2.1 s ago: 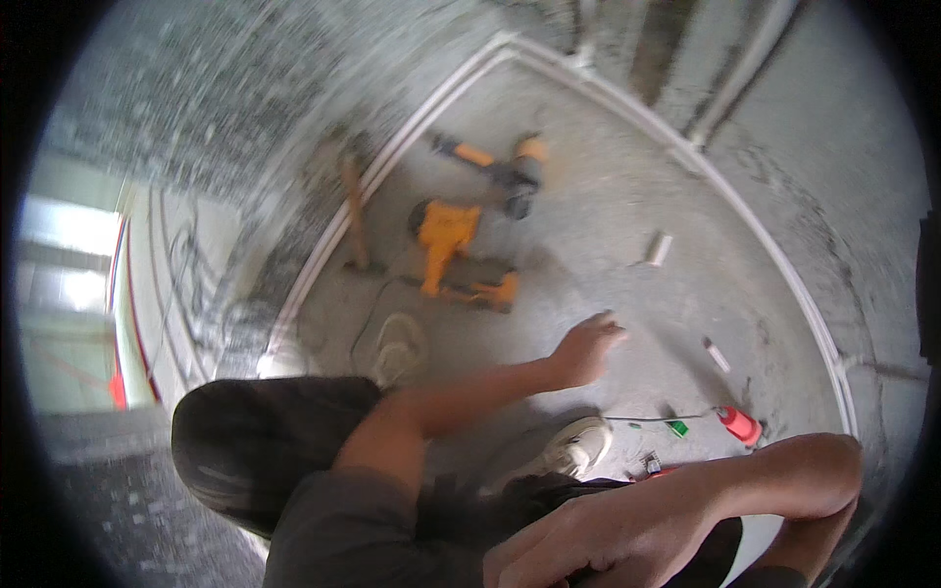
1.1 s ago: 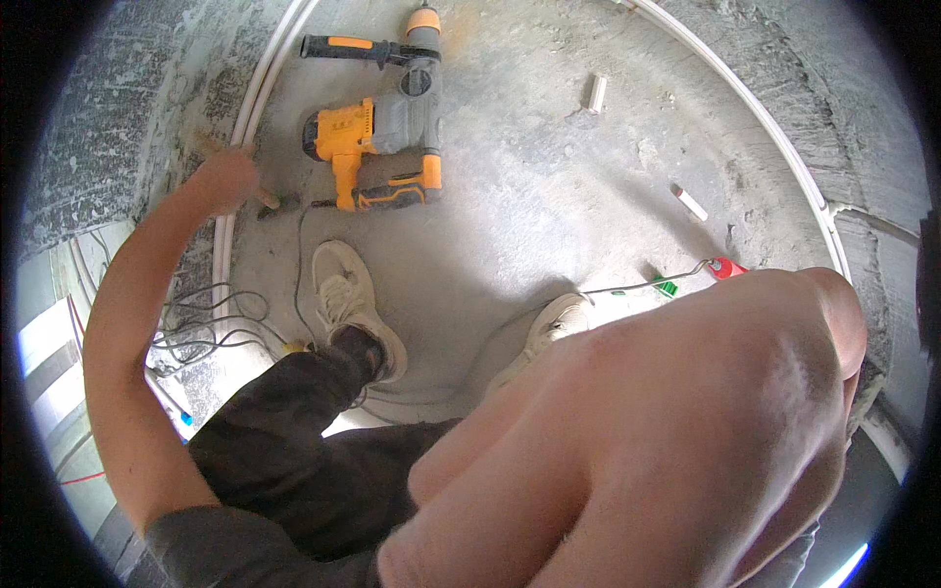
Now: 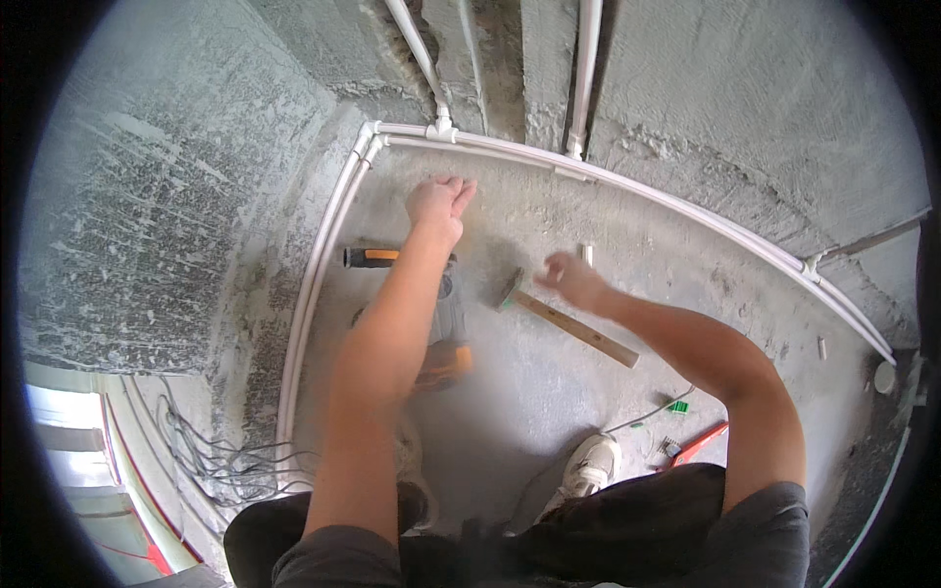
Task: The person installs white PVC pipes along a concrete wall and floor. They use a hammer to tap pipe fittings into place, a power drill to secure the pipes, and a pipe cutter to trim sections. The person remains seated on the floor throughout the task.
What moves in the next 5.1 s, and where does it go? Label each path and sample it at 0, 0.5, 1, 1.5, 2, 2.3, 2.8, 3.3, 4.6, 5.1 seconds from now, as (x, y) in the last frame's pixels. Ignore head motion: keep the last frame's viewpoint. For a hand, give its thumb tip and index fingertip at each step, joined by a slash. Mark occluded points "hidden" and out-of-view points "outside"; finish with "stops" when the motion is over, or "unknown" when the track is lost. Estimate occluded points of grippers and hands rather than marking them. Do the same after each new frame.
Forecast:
small green wall plug: hidden (465, 149) hidden hidden hidden hidden hidden hidden (479, 135) (479, 135)
left hand: (455, 170)/(453, 168) (463, 155)/(459, 152) (478, 139)/(474, 135) (481, 133)/(474, 129) (483, 128)/(480, 125) (485, 130)/(480, 128) (480, 131)/(477, 132) (477, 133)/(478, 135) (558, 169)/(556, 156) (581, 158)/(577, 137)
right hand: (544, 269)/(550, 266) (617, 160)/(604, 164) (628, 147)/(608, 149) (635, 144)/(611, 147) (631, 144)/(609, 148) (630, 146)/(608, 149) (627, 147)/(608, 149) (627, 150)/(615, 150) (622, 154)/(613, 155) (573, 316)/(578, 285)

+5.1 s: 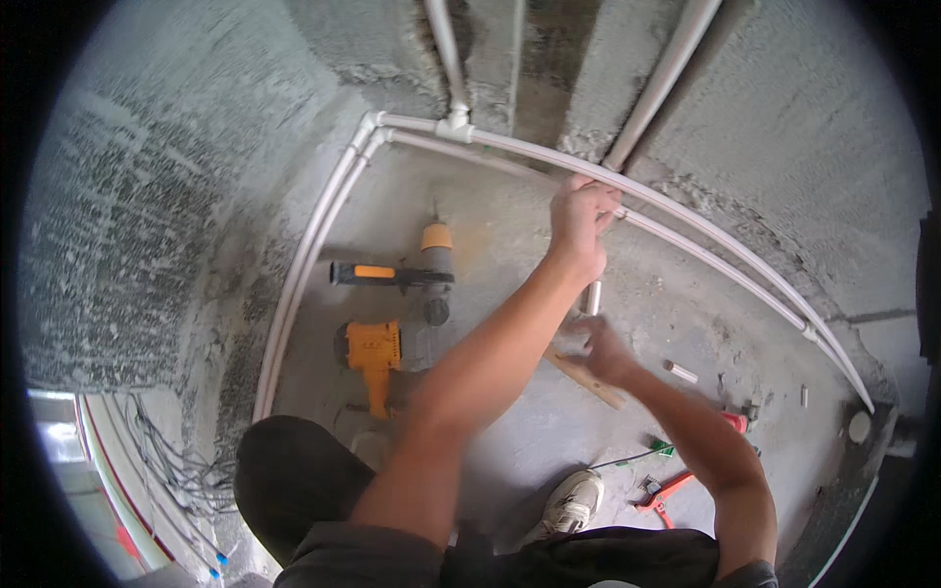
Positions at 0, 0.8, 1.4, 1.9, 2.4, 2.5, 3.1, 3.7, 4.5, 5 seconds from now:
wooden-handled hammer: (578, 375) (542, 267) (552, 217) (552, 211) (558, 203) (545, 238) (554, 208) (563, 208) (558, 208) (546, 231)
left hand: (608, 198)/(604, 171) (655, 167)/(611, 180) (656, 159)/(633, 173) (666, 182)/(621, 173) (686, 191)/(630, 165) (688, 187)/(642, 162) (689, 193)/(630, 164) (691, 193)/(640, 165) stops
right hand: (570, 354)/(578, 321) (579, 296)/(595, 284) (612, 237)/(621, 214) (603, 235)/(602, 196) (602, 240)/(621, 215) (598, 247)/(615, 224) (593, 244)/(610, 229) (606, 241)/(622, 219) (602, 240)/(620, 224) (594, 236)/(608, 219)

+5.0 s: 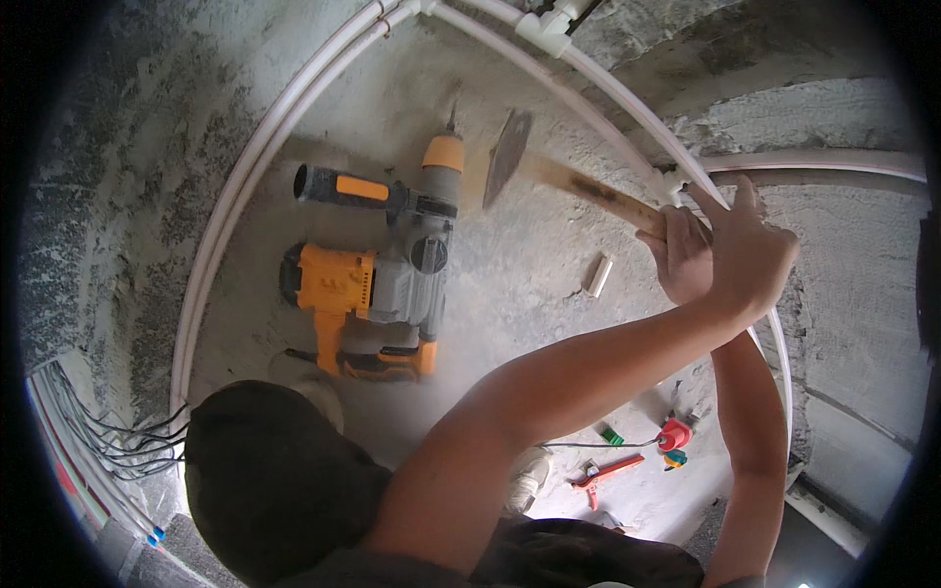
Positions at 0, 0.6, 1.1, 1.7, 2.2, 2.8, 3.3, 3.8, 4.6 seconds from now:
wooden-handled hammer: (581, 185) (652, 373) (704, 269) (658, 152) (670, 120) (671, 104) (718, 379) (549, 373) (503, 370)
left hand: (775, 242)/(731, 178) (785, 252)/(745, 190) (778, 252)/(759, 205) (776, 246)/(760, 201) (777, 255)/(767, 209) (772, 257)/(760, 207) (734, 250)/(737, 226) (649, 194)/(653, 179) (615, 310)/(613, 305)
right hand: (648, 222)/(670, 212) (709, 418)/(719, 410) (829, 315)/(851, 275) (747, 132)/(766, 97) (763, 146)/(778, 126) (758, 141)/(777, 125) (726, 456)/(749, 440) (525, 451)/(526, 446) (587, 522)/(601, 518)

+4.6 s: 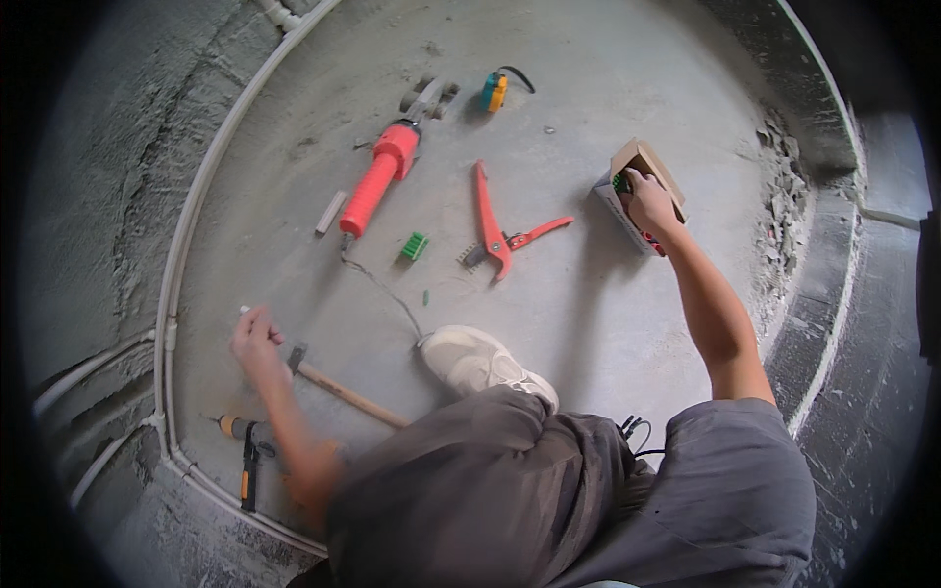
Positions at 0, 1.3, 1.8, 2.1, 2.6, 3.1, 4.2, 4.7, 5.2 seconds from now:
wooden-handled hammer: (344, 394) (344, 394) (344, 394) (348, 386) (350, 374) (344, 387) stops
metal pipe hook nail: hidden (449, 310) (233, 392) (180, 411) (169, 438) hidden (160, 400) (160, 408) (158, 421)
left hand: (265, 311)/(267, 305) (379, 323)/(395, 315) (231, 386)/(230, 384) (185, 407)/(188, 406) (171, 413)/(174, 410) (167, 391)/(167, 385) (157, 373)/(158, 376) (161, 383)/(161, 381) (165, 395)/(165, 396)
right hand: (625, 198)/(625, 173) (462, 278)/(473, 275) (325, 392)/(341, 363) (349, 396)/(355, 370) (353, 375)/(366, 339) (158, 346)/(147, 359) (142, 358)/(141, 368) (273, 363)/(274, 333) (343, 372)/(365, 356)

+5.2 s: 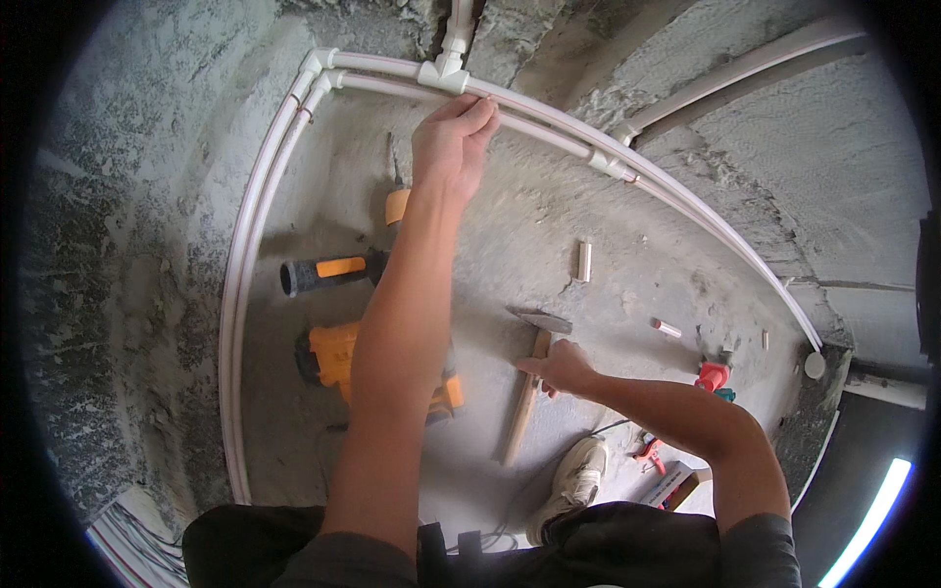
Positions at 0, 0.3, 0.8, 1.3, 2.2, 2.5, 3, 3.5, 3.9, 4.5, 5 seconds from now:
wooden-handled hammer: (532, 379) (562, 341) (554, 249) (527, 218) (524, 193) (520, 203) (527, 166) (511, 210) (522, 174) (526, 160) (533, 277)
left hand: (481, 102)/(481, 101) (478, 102)/(476, 98) (466, 92)/(464, 91) (470, 99)/(472, 96) (473, 99)/(475, 98) (462, 82)/(461, 83) (434, 57)/(433, 65) (434, 55)/(433, 66) (437, 56)/(435, 66) (436, 59)/(435, 68) outside
right hand: (520, 363)/(544, 382) (536, 337)/(544, 334) (574, 259)/(588, 240) (542, 234)/(566, 219) (545, 209)/(562, 190) (544, 216)/(562, 195) (552, 194)/(569, 180) (542, 213)/(560, 198) (546, 211)/(560, 188) (548, 193)/(566, 176) (545, 298)/(560, 287)

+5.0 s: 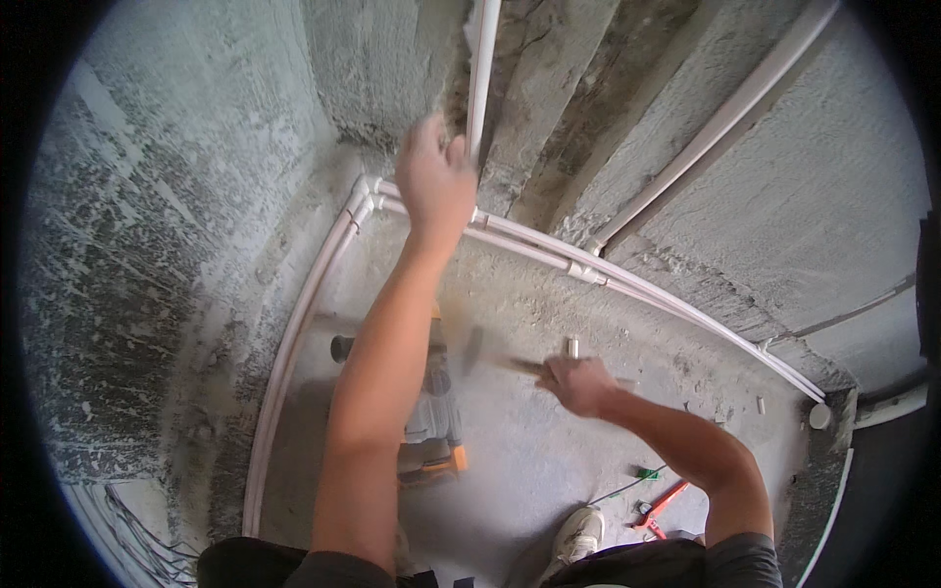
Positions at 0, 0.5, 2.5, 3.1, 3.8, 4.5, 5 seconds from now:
wooden-handled hammer: (529, 367) (533, 426) (520, 426) stops
left hand: (455, 145)/(441, 133) (484, 93)/(477, 90) (425, 69)/(396, 90) (436, 241)/(410, 226) (429, 389)/(411, 382) (622, 363)/(622, 336) (567, 377)/(559, 351)
right hand: (540, 384)/(553, 376) (543, 443)/(552, 431) outside (754, 362)/(750, 358) (764, 330)/(757, 329) (767, 347)/(763, 349) (765, 350)/(761, 353)

